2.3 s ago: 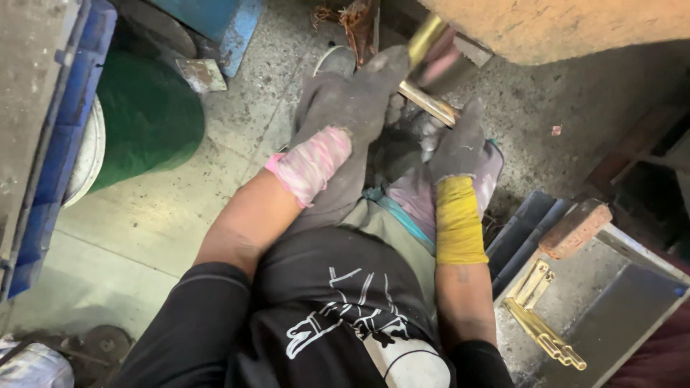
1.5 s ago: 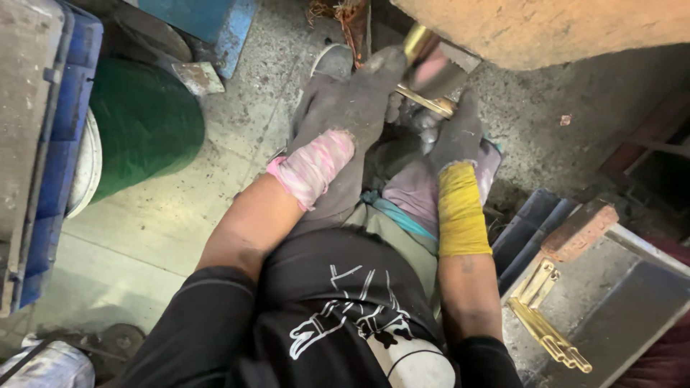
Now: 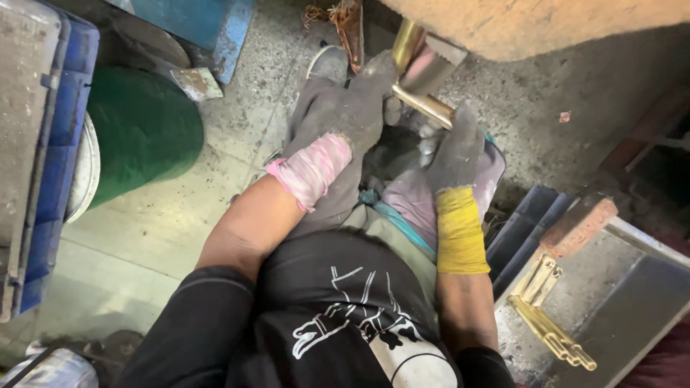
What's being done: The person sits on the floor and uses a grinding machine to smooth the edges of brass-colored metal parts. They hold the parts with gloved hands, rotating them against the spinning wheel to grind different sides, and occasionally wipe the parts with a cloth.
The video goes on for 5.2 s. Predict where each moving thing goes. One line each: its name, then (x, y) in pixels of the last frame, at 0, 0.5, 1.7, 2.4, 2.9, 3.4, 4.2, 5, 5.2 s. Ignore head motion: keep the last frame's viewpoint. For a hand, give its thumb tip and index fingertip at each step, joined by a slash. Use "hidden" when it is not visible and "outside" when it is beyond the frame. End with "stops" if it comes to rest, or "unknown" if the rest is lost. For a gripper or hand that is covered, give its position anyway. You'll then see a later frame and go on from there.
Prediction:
L-shaped brass spout: (408, 96) (397, 96) (393, 94) (393, 88) (404, 96) (397, 79) (363, 86) (399, 131) (403, 137)
left hand: (390, 66)/(402, 78) (375, 71)/(391, 88) (370, 74)/(389, 83) (375, 59)/(390, 73) (389, 71)/(398, 95) (395, 60)/(412, 56) (332, 92)/(348, 72) (361, 146)/(365, 116) (371, 150)/(377, 116)
right hand: (470, 105)/(435, 120) (462, 118)/(437, 129) (473, 107)/(432, 118) (473, 102)/(427, 110) (478, 115)/(437, 119) (461, 100)/(436, 106) (429, 114)/(399, 120) (376, 264)/(387, 219) (380, 260)/(398, 228)

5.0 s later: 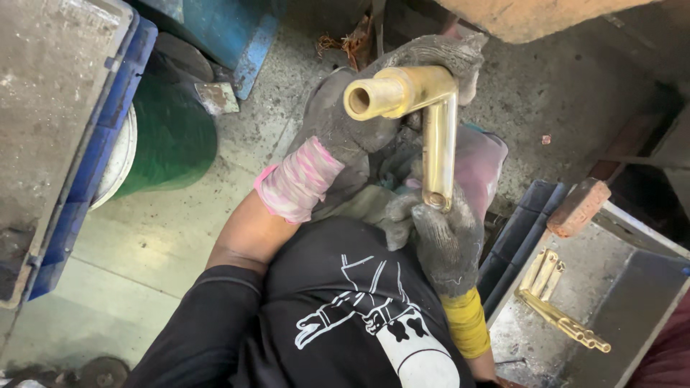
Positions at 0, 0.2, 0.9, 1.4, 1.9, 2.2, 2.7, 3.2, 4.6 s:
L-shaped brass spout: (440, 92) (443, 97) (451, 128) (396, 142) (398, 118) (392, 99) (397, 91) (398, 118) (396, 160)
reddish-brown polishing compound bar: (579, 207) (579, 207) (579, 207) (579, 207) (529, 162) (435, 124) (421, 114) (558, 163) hidden
left hand: (402, 113)/(406, 87) (411, 115)/(417, 85) (399, 135)/(413, 82) (379, 99)/(377, 97) (399, 67)/(392, 69) (399, 51)/(388, 60) (406, 46)/(392, 55) (402, 83)/(396, 67) (406, 115)/(395, 115)
right hand: (420, 209)/(427, 171) (421, 210)/(439, 177) (493, 195)/(490, 164) (582, 190)/(640, 198) (532, 156)/(544, 133) (436, 111)/(428, 96) (420, 100)/(415, 95) (548, 163)/(595, 152) (449, 333)/(474, 321)

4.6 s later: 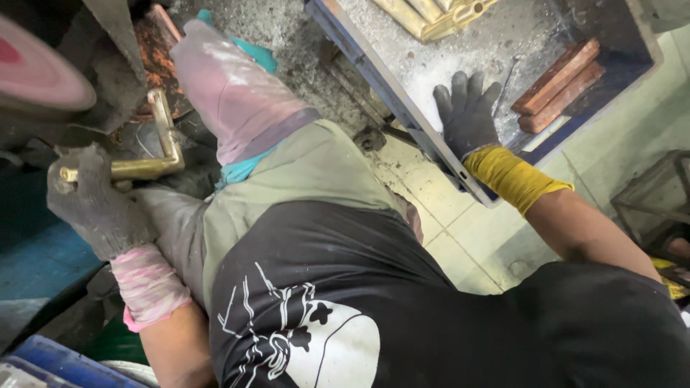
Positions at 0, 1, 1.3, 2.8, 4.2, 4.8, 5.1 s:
L-shaped brass spout: (169, 163) (157, 170) (158, 170) (114, 169) (38, 123) (84, 71) (86, 78)
left hand: (92, 152)/(99, 159) (67, 167)/(77, 172) (68, 167)/(81, 175) (79, 213)/(19, 191) outside outside/(37, 126) (29, 140)/(22, 128)
right hand: (441, 123)/(441, 88) (446, 97)/(436, 94) (452, 94)/(445, 80) (154, 171)/(112, 138) (85, 129)/(69, 106) (116, 96)/(117, 71) (111, 103)/(105, 77)

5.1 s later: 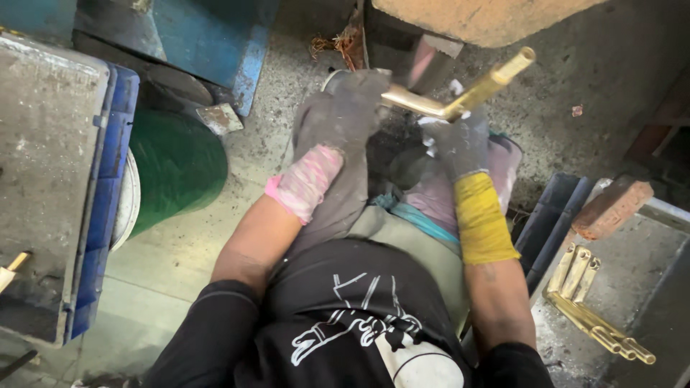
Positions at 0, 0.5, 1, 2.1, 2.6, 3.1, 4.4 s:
L-shaped brass spout: (446, 111) (457, 115) (447, 105) (439, 92) (438, 82) (431, 100) (453, 97)
left hand: (386, 88)/(389, 76) (398, 98)/(405, 75) (390, 81)/(398, 80) (377, 61)/(387, 71) (372, 54)/(379, 66) (386, 87)/(388, 87) (403, 105)/(404, 89)
right hand: (424, 122)/(440, 110) (433, 123)/(448, 119) (423, 115)/(438, 115) (414, 98)/(436, 85) (401, 90)/(422, 80) (396, 116)/(398, 116) (425, 108)/(431, 108)

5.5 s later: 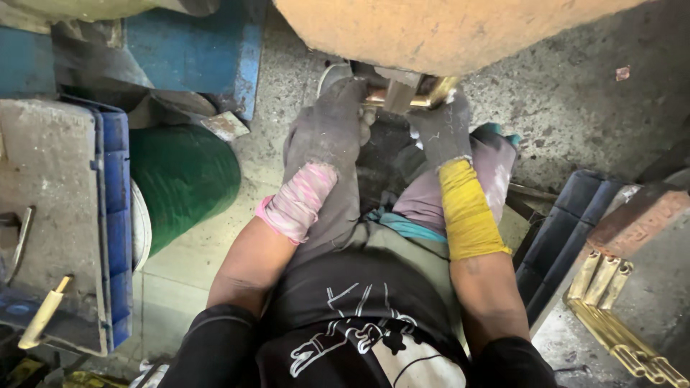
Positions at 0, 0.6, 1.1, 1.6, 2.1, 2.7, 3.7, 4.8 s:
L-shaped brass spout: (431, 100) (423, 93) (442, 117) (438, 137) (436, 133) (429, 116) (424, 124) (373, 100)
left hand: (356, 108)/(368, 94) (333, 88)/(349, 94) (363, 91)/(378, 102) (358, 93)/(375, 111) (355, 96)/(368, 119) (359, 105)/(367, 110) (355, 149)/(357, 123) (330, 91)/(346, 87)
right hand: (404, 108)/(420, 93) (389, 114)/(401, 93) (419, 122)/(445, 111) (414, 143)/(444, 133) (419, 138)/(448, 130) (411, 122)/(423, 121) (399, 128)/(406, 132) (383, 110)/(411, 86)

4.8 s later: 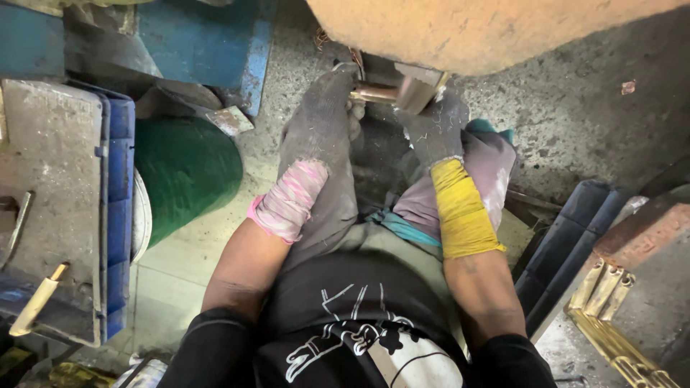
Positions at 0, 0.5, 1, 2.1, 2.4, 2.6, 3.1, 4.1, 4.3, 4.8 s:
L-shaped brass spout: (386, 95) (438, 97) (449, 134) (386, 96) (391, 92) (436, 100) (450, 115) (440, 186) (433, 175) (424, 183)
left hand: (344, 82)/(360, 80) (368, 98)/(378, 81) (367, 107)/(387, 114) (351, 93)/(364, 89) (359, 85)/(377, 79) (374, 97)/(383, 78) (382, 95)/(397, 101) (338, 282)/(362, 262) (347, 264)/(360, 242) (332, 255)/(364, 238)
right hand: (395, 106)/(424, 84) (406, 103)/(440, 80) (430, 137)/(462, 118) (397, 109)/(429, 81) (408, 100)/(432, 82) (411, 102)/(438, 80) (426, 120)/(447, 116) (432, 199)/(466, 169) (425, 209)/(442, 186) (412, 214)/(431, 194)

